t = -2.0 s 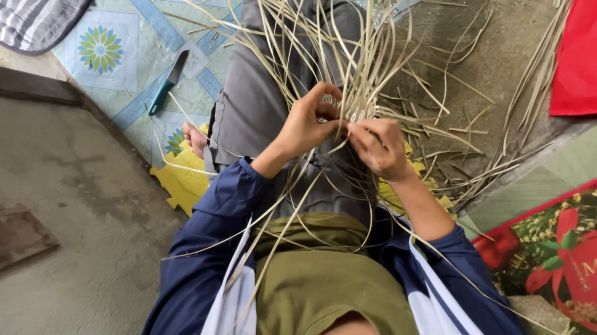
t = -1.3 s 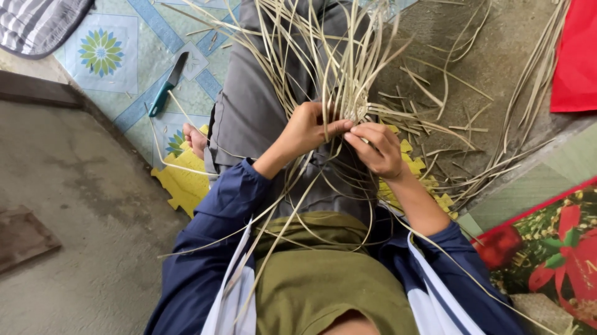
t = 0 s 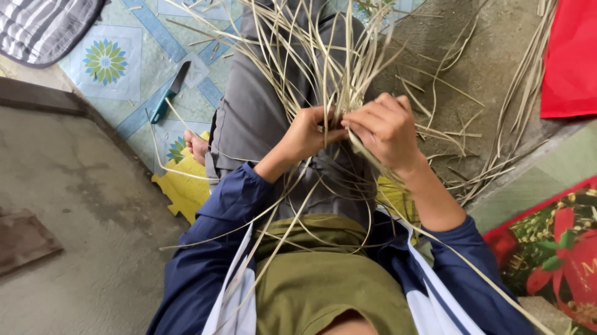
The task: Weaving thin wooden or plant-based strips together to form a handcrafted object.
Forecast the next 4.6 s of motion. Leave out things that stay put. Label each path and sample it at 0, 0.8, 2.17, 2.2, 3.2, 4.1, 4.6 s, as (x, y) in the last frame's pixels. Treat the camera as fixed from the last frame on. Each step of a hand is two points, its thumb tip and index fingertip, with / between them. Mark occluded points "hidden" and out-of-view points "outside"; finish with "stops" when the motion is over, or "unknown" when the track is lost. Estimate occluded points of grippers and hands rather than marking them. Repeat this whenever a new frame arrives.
partly woven basket of pale strips: (343, 112) (337, 98) (350, 102) stops
left hand: (352, 136)/(342, 130) (345, 121)/(342, 115) (354, 129)/(352, 117) (353, 129)/(351, 117) (360, 127)/(347, 124) (352, 122)/(344, 124) (363, 120)/(362, 116)
right hand: (345, 116)/(347, 119) (348, 123)/(347, 120) (359, 123)/(360, 122) (360, 124)/(361, 123) (367, 118)/(363, 114) (371, 125)/(371, 120) (365, 133)/(365, 128)

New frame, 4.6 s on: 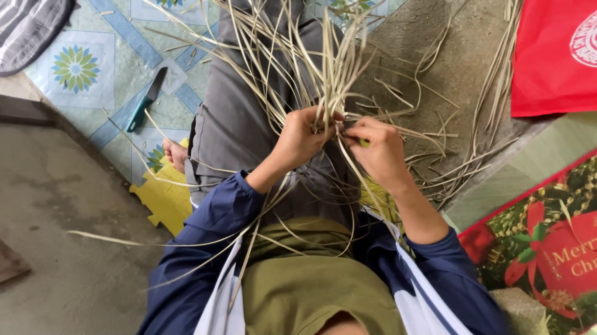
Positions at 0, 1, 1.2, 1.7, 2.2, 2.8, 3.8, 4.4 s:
partly woven basket of pale strips: (330, 110) (333, 111) (334, 109) (329, 111) (323, 104) (334, 94) (329, 103) (327, 104)
left hand: (343, 128)/(342, 124) (337, 131)/(335, 128) (338, 131)/(342, 127) (347, 123)/(339, 127) (342, 99)/(332, 115) (350, 102)/(340, 93) (234, 1)/(242, 16) (333, 136)/(313, 122)
right hand: (345, 140)/(344, 136) (354, 128)/(355, 122) (357, 128)/(361, 124) (345, 120)/(329, 131) (309, 162)/(314, 136) (307, 138)/(320, 134) (473, 153)/(477, 152) (396, 75)/(395, 73)

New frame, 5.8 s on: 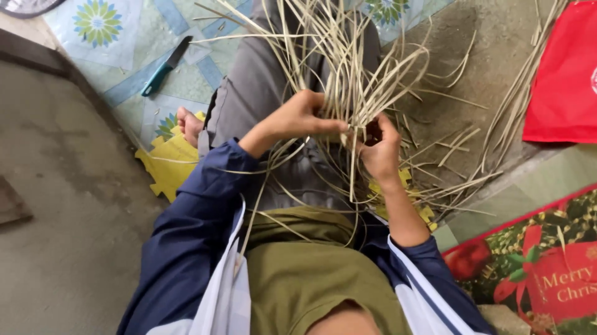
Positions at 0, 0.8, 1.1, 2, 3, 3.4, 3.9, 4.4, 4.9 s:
partly woven basket of pale strips: (350, 119) (345, 110) (352, 112) (347, 113) (348, 113) (354, 104) (343, 112) (339, 112) (349, 106)
left hand: (341, 132)/(331, 129) (350, 134)/(348, 129) (357, 127)/(349, 123) (352, 120)/(350, 117) (364, 110)/(359, 110) (370, 106)/(363, 103) (309, 116)/(304, 115) (329, 150)/(321, 157) (325, 115)/(322, 115)
right hand: (344, 131)/(361, 117) (350, 114)/(358, 110) (346, 133)/(347, 138) (580, 130)/(586, 120) (353, 183)/(357, 171) (447, 228)/(436, 237) (412, 122)/(409, 121) (322, 126)/(339, 148) (336, 132)/(335, 131)

